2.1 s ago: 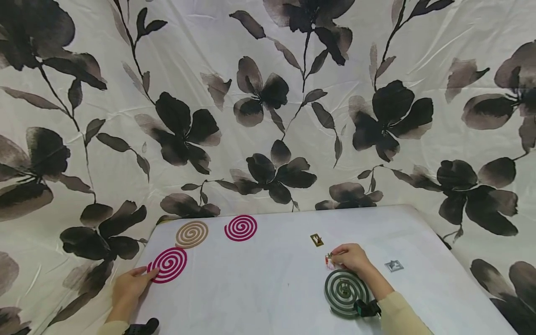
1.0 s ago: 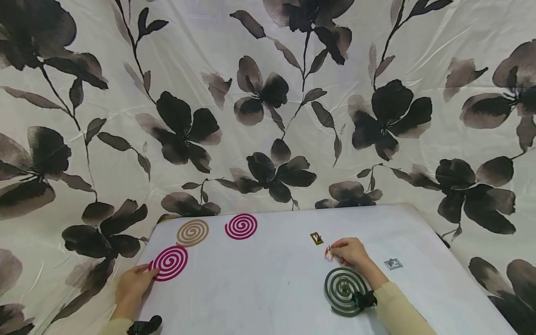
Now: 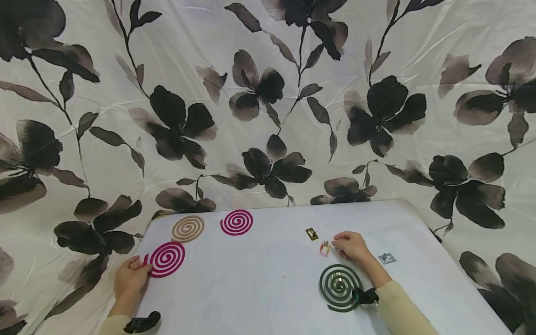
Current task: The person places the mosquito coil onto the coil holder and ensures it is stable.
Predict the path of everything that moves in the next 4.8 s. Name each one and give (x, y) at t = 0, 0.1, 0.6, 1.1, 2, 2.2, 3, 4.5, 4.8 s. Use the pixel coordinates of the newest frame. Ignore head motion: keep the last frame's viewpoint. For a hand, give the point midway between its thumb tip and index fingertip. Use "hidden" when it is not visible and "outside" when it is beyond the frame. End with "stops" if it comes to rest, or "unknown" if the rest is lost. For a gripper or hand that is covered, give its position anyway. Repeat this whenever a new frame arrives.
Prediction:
magenta spiral mosquito coil: (166, 259) (165, 259) (166, 257) (173, 253) (193, 253) (199, 254) (216, 257) (237, 263) (242, 263)
left hand: (140, 260) (139, 259) (141, 254) (150, 248) (170, 249) (176, 249) (193, 251) (215, 255) (220, 256)
right hand: (325, 239) (325, 238) (322, 231) (306, 230) (288, 240) (285, 243) (272, 255) (259, 264) (260, 265)

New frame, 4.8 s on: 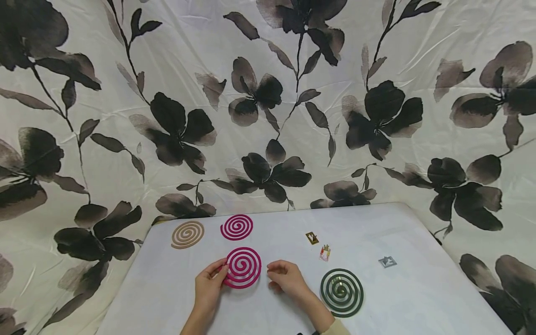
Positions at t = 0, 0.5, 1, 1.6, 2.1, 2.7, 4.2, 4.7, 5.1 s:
magenta spiral mosquito coil: (242, 267) (249, 269) (256, 271) (261, 273) (265, 273) (271, 272) (287, 271) (294, 264) (301, 262)
left hand: (221, 260) (228, 262) (235, 263) (240, 265) (244, 264) (250, 265) (270, 259) (278, 255) (285, 252)
right hand: (260, 269) (260, 269) (265, 268) (268, 270) (272, 269) (278, 267) (289, 257) (295, 252) (297, 252)

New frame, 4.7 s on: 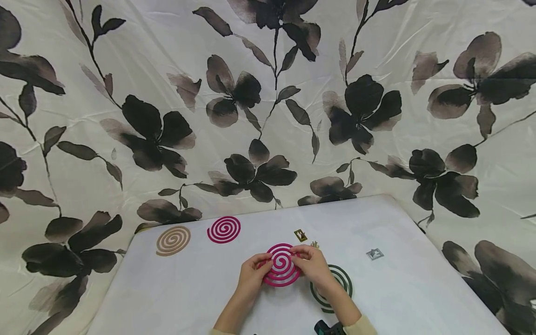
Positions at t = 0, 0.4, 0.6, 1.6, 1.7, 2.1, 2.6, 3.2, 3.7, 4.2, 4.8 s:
magenta spiral mosquito coil: (282, 264) (288, 261) (291, 261) (304, 251) (305, 251) (309, 246) (311, 241) (314, 240) stops
left hand: (266, 256) (273, 253) (278, 253) (291, 244) (293, 242) (298, 239) (302, 233) (304, 232) (305, 234) stops
right hand: (282, 252) (284, 252) (286, 251) (296, 240) (298, 239) (301, 235) (303, 231) (307, 231) (308, 233) stops

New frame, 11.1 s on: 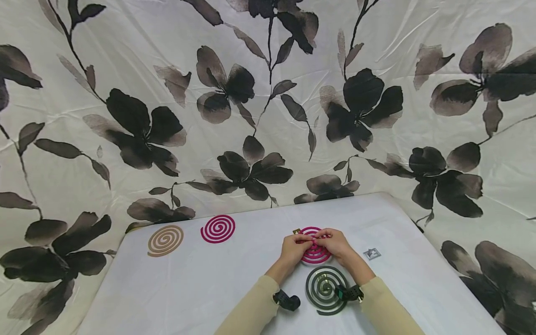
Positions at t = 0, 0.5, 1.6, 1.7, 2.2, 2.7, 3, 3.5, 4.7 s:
left hand: (304, 239) (305, 240) (291, 227) (290, 228) (288, 227) (288, 228) (289, 228) (288, 229) (269, 246)
right hand: (307, 237) (307, 239) (308, 239) (308, 239) (310, 239) (312, 240) (311, 240) (312, 240) (328, 250)

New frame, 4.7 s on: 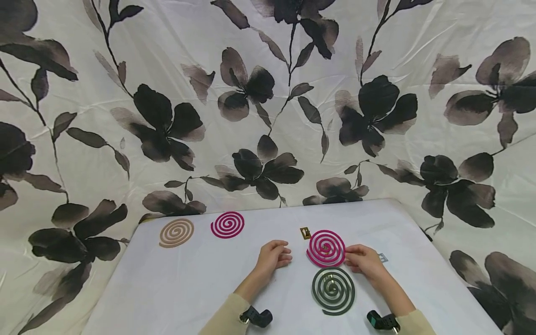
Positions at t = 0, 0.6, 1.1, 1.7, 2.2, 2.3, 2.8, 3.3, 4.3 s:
left hand: (278, 244) (265, 259) (251, 271) (224, 273) (213, 271) (211, 271) (202, 265) (199, 257) (195, 239)
right hand: (336, 251) (340, 255) (326, 250) (304, 250) (284, 244) (281, 243) (268, 237) (258, 235) (247, 226)

